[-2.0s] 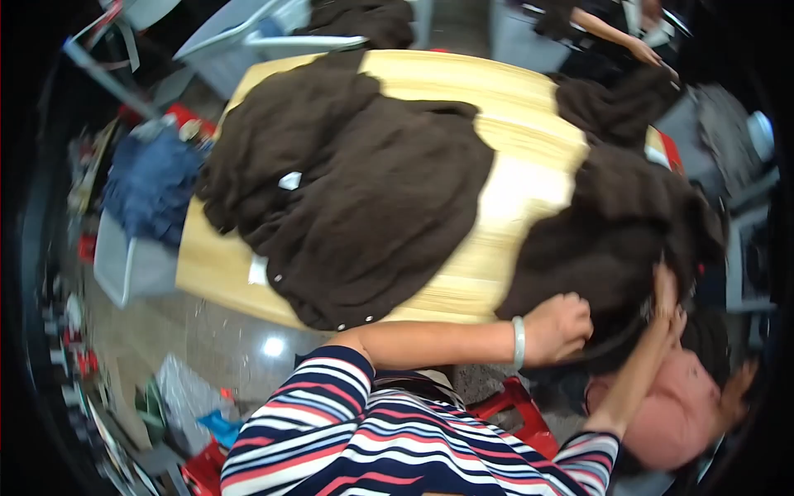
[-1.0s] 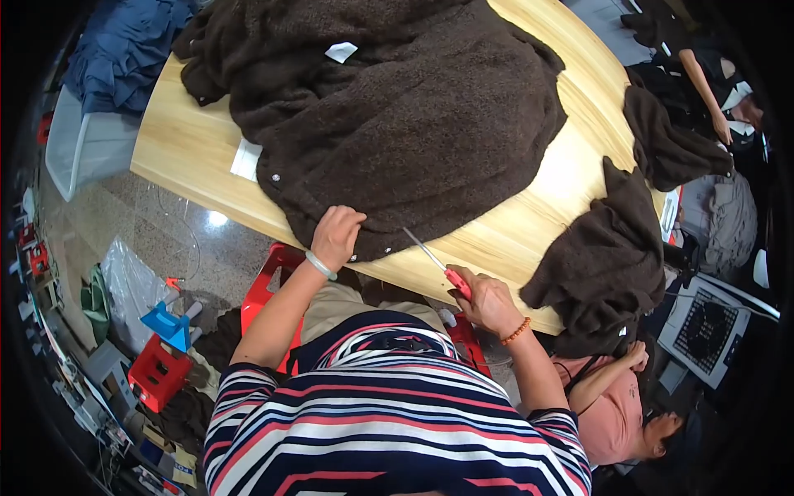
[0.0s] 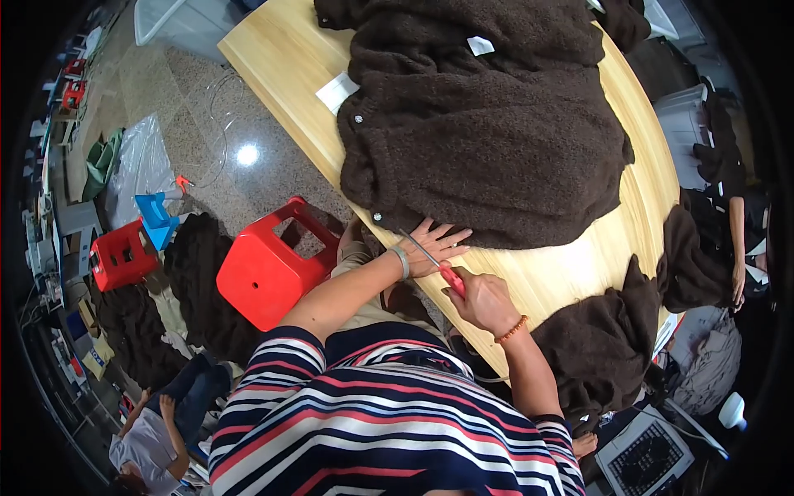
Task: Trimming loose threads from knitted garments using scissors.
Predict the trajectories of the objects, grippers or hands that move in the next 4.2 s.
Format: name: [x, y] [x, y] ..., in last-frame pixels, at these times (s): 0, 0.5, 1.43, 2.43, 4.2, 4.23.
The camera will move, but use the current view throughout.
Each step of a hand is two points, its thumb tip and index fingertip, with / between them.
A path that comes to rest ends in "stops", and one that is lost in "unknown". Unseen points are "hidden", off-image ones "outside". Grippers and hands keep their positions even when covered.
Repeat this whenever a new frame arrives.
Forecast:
red-handled tool with long metal tip: [449, 275] [492, 303] [515, 281] [517, 292] [444, 295] [454, 291]
dark brown knitted cardigan: [484, 161] [481, 156] [497, 147] [497, 134] [481, 128] [477, 126]
left hand: [447, 263]/[466, 246] [433, 263]/[452, 244] [424, 239]/[438, 226] [392, 226]/[419, 207] [421, 220]/[423, 215] [419, 225]/[421, 215]
right hand: [454, 294]/[459, 277] [486, 318]/[492, 298] [508, 293]/[516, 277] [511, 303]/[519, 289] [451, 308]/[457, 298] [456, 303]/[463, 293]

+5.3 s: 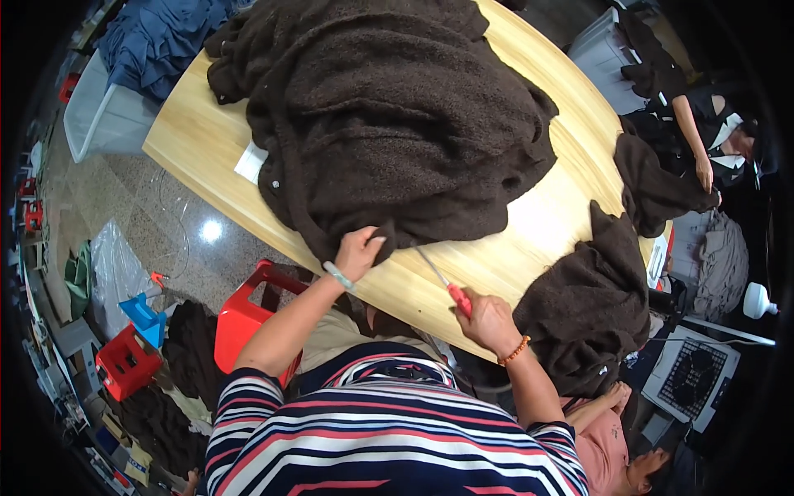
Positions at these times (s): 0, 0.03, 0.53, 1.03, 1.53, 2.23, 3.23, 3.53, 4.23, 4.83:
red-handled tool with long metal tip: [457, 295] [453, 301] [440, 295] [516, 325] [567, 343] [423, 275] [364, 236] [425, 228] [533, 261] [498, 228]
dark brown knitted cardigan: [397, 134] [397, 127] [400, 139] [478, 169] [603, 276] [583, 270] stops
dark brown knitted cardigan: hidden hidden hidden [339, 157] [339, 157] [389, 153] [379, 153] [396, 149] [442, 179] [424, 159]
left hand: [383, 239]/[384, 236] [389, 234]/[390, 232] [294, 140]/[300, 133] [522, 350]/[560, 333] [542, 339]/[558, 324] [373, 259]/[370, 224] [362, 259]/[367, 227] [292, 222]/[303, 193] [402, 308]/[407, 295] [331, 272]/[319, 242]
right hand: [452, 313]/[459, 298] [451, 317]/[458, 302] [441, 310]/[441, 293] [502, 315]/[481, 299] [557, 316]/[555, 313] [421, 289]/[423, 266] [368, 250]/[373, 235] [423, 245]/[428, 213] [525, 269]/[532, 265] [490, 240]/[495, 223]

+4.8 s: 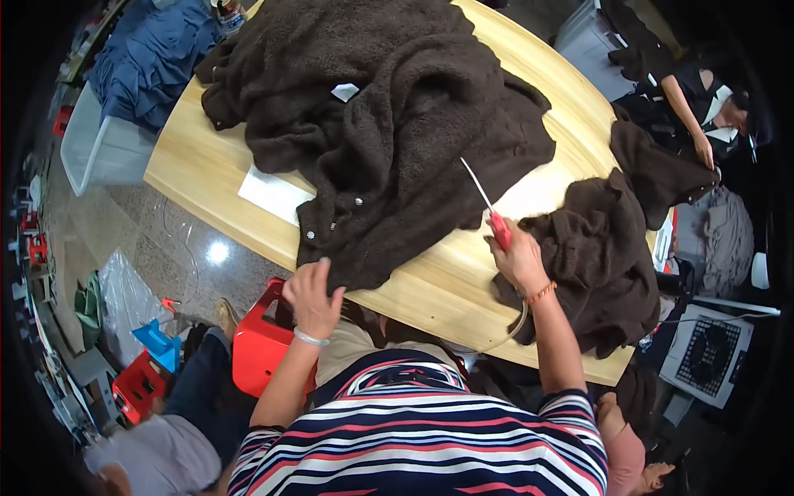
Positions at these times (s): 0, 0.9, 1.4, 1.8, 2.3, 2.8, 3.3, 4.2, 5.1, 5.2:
red-handled tool with long metal tip: [498, 226] [500, 284] [518, 241] [516, 213] [516, 213] [516, 211] [516, 207] [515, 219] [587, 210] [627, 181]
dark brown knitted cardigan: [416, 167] [426, 187] [425, 179] [417, 170] [413, 174] [414, 171] [418, 169] [416, 171] [428, 192] [448, 211]
left hand: [337, 287]/[323, 259] [426, 278]/[439, 260] [416, 282]/[424, 270] [416, 271]/[420, 262] [401, 300]/[399, 266] [389, 295]/[391, 266] [397, 298]/[393, 266] [399, 307]/[407, 286] [436, 347]/[443, 339] [410, 337]/[421, 324]
right hand: [490, 239]/[494, 221] [495, 295]/[501, 280] [501, 250]/[503, 239] [500, 224]/[510, 209] [505, 227]/[511, 211] [499, 227]/[507, 217] [500, 225]/[508, 217] [500, 228]/[501, 233] [571, 222]/[577, 213] [605, 179]/[611, 169]

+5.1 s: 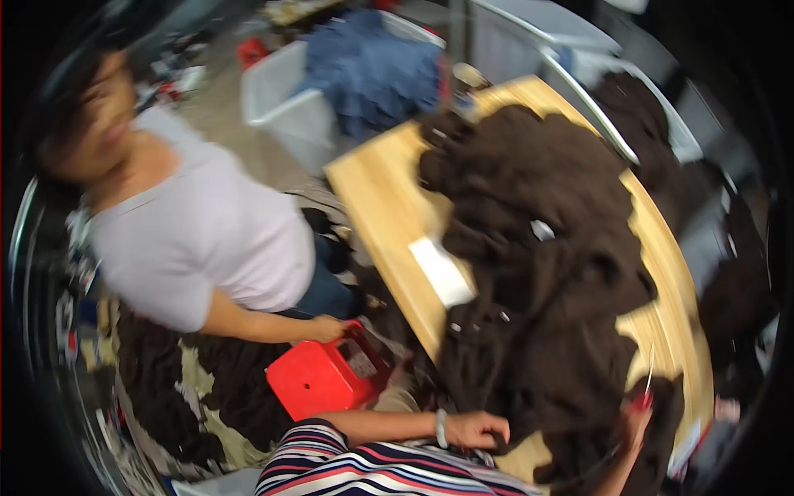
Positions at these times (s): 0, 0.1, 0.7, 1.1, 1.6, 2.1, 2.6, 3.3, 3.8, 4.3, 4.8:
red-handled tool with long metal tip: [643, 399] [682, 383] [586, 365] [542, 384] [518, 363] [530, 365] [536, 360] [543, 372] [529, 377] [521, 368] [531, 371]
dark brown knitted cardigan: [552, 335] [560, 355] [544, 335] [529, 340] [550, 331] [550, 330] [550, 332] [546, 328] [539, 338] [546, 334] [543, 332]
left hand: [492, 446]/[500, 444] [485, 429]/[500, 423] [445, 358]/[446, 340] [517, 350]/[528, 327] [517, 355]/[528, 332] [514, 355]/[526, 330] [512, 349]/[516, 323] [504, 312]/[508, 300] [497, 309]/[497, 311] stops
right hand: [626, 405]/[634, 399] [668, 376]/[675, 370] [577, 378]/[585, 363] [540, 397]/[549, 392] [514, 377]/[527, 376] [526, 376]/[536, 373] [535, 372]/[545, 370] [537, 389]/[547, 378] [525, 389]/[534, 383] [520, 381]/[529, 374] [528, 383]/[535, 379]

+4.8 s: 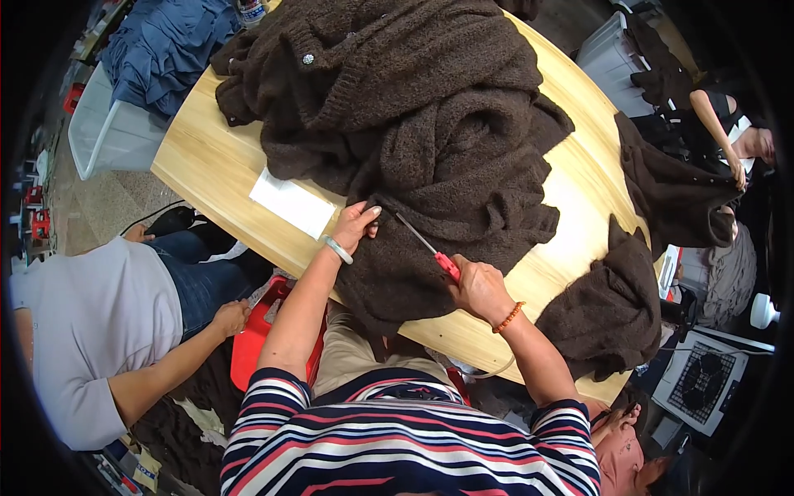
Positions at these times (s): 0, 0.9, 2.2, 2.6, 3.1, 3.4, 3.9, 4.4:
red-handled tool with long metal tip: [445, 263] [431, 296] [623, 327] [542, 299] [498, 132] [447, 130] [454, 105] [471, 124]
dark brown knitted cardigan: [447, 205] [449, 202] [607, 290] [613, 293] stops
dark brown knitted cardigan: [391, 60] [391, 60] [391, 60] [391, 60] [418, 37] [413, 50] [410, 44] [404, 46]
left hand: [378, 208]/[380, 211] [353, 253]/[353, 227] [558, 368]/[586, 359] [414, 112]/[416, 89] [415, 45]/[424, 29] [392, 96]/[408, 69] [400, 42]/[420, 22] [393, 109]/[408, 81]
right hand: [448, 279]/[456, 269] [435, 311]/[444, 299] [610, 324]/[611, 323] [529, 306]/[543, 281] [483, 149]/[498, 124] [436, 150]/[452, 140] [445, 123]/[459, 110] [456, 140]/[470, 136]

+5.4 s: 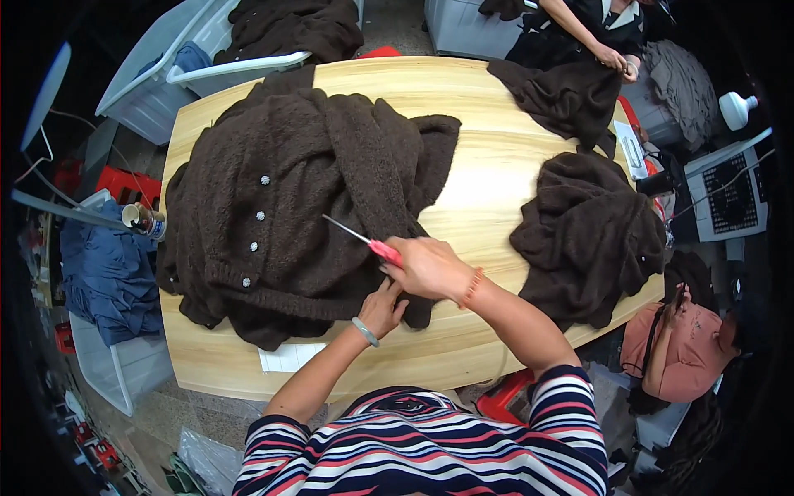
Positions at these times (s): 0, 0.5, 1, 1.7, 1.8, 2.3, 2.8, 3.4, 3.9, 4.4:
red-handled tool with long metal tip: [382, 250] [509, 265] [490, 304] [466, 310] [454, 328] [468, 341] [437, 356] [455, 319] [447, 326] [447, 353]
dark brown knitted cardigan: [304, 205] [320, 208] [322, 206] [321, 207] [319, 207] [325, 207] [320, 208] [324, 194] [315, 197] [312, 202]
left hand: [401, 303]/[407, 271] [409, 317]/[396, 268] [432, 260]/[424, 251] [416, 263]/[414, 261] [413, 260]/[412, 259] [406, 293]/[399, 276] [399, 283]/[402, 281] [423, 257]/[413, 258] [415, 263]/[410, 263] [410, 286]/[407, 284]
right hand: [387, 268]/[395, 256] [504, 275]/[511, 268] [487, 314]/[491, 301] [469, 322]/[476, 318] [460, 338]/[467, 333] [464, 349]/[470, 341] [432, 370]/[439, 364] [452, 333]/[459, 331] [448, 339]/[453, 338] [445, 365]/[453, 358]

